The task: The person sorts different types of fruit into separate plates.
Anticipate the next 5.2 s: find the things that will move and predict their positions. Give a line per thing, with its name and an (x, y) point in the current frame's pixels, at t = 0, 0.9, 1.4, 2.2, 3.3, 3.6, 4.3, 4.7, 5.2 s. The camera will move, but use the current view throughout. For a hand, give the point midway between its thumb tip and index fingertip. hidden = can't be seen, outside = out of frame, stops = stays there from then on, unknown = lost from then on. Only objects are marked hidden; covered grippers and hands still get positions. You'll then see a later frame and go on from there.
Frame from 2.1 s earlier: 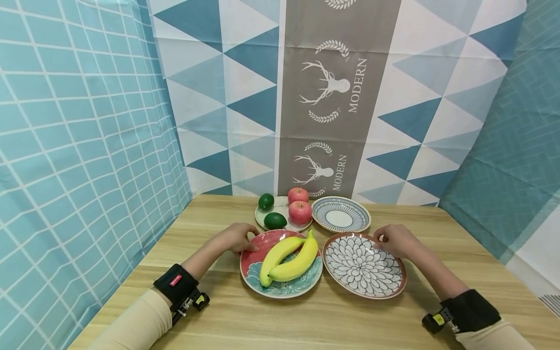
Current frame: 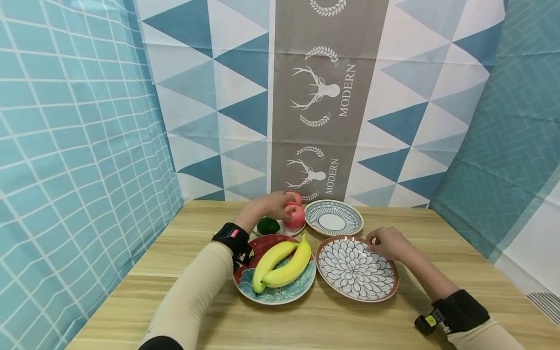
red apple: (294, 217) (294, 217) (296, 218) (296, 218) (296, 215) (298, 214) (312, 213) (322, 217) (336, 221)
left hand: (290, 211) (295, 217) (298, 220) (297, 221) (298, 218) (300, 219) (312, 220) (322, 225) (338, 230)

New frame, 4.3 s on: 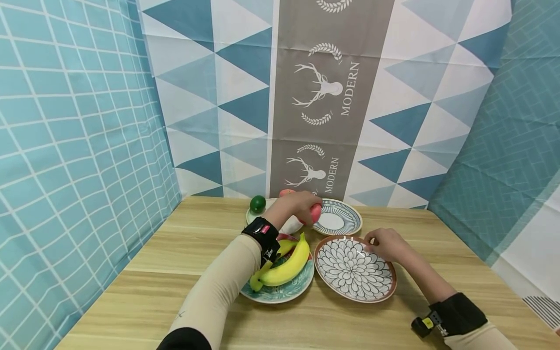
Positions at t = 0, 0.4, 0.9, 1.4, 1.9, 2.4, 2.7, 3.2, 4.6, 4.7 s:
red apple: (312, 212) (322, 217) (336, 221) (351, 231) (359, 245) (365, 260) (368, 267) (369, 273) (362, 269) (362, 269)
left hand: (312, 219) (322, 224) (338, 230) (351, 240) (359, 255) (366, 274) (367, 282) (370, 287) (351, 259) (347, 255)

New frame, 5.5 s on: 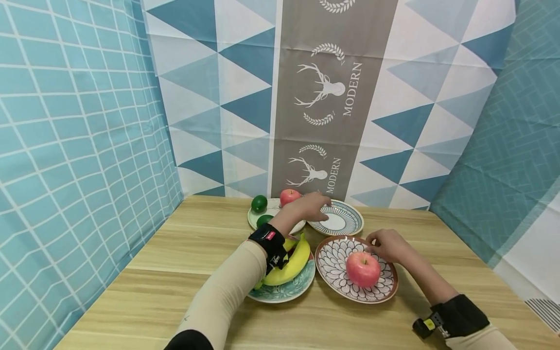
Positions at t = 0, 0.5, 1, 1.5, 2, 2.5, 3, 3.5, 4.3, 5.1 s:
red apple: (290, 198) (290, 198) (290, 198) (290, 198) (292, 204) (294, 201) (295, 201) (294, 205) (292, 211) (293, 211)
left hand: (326, 215) (315, 203) (306, 197) (298, 196) (294, 197) (293, 198) (295, 202) (295, 206) (295, 211) (295, 214)

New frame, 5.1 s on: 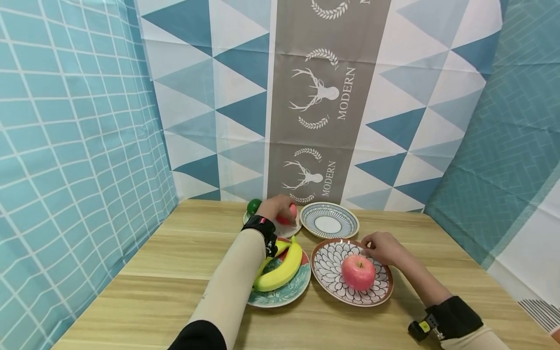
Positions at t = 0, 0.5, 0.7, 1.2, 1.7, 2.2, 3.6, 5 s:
red apple: (288, 214) (288, 209) (292, 208) (318, 217) (335, 236) (336, 250) (335, 263) (330, 256)
left hand: (291, 217) (291, 214) (294, 214) (319, 228) (334, 249) (334, 263) (337, 275) (322, 232)

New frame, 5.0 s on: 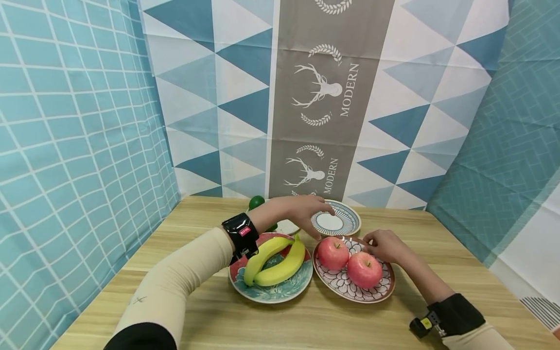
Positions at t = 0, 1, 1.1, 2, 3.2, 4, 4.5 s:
left hand: (324, 229) (278, 219) (278, 218) (271, 221) (264, 224) stops

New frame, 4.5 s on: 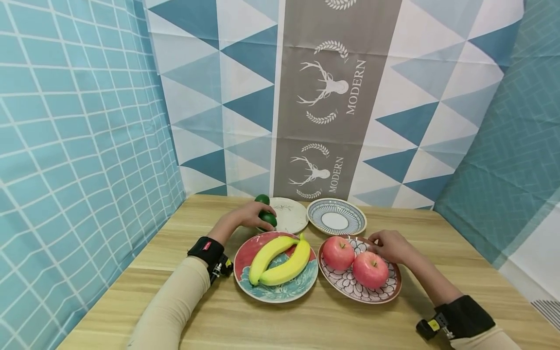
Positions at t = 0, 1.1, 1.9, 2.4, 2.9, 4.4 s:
right hand: (365, 251) (365, 247) (370, 206) (363, 208) (359, 212) (358, 217)

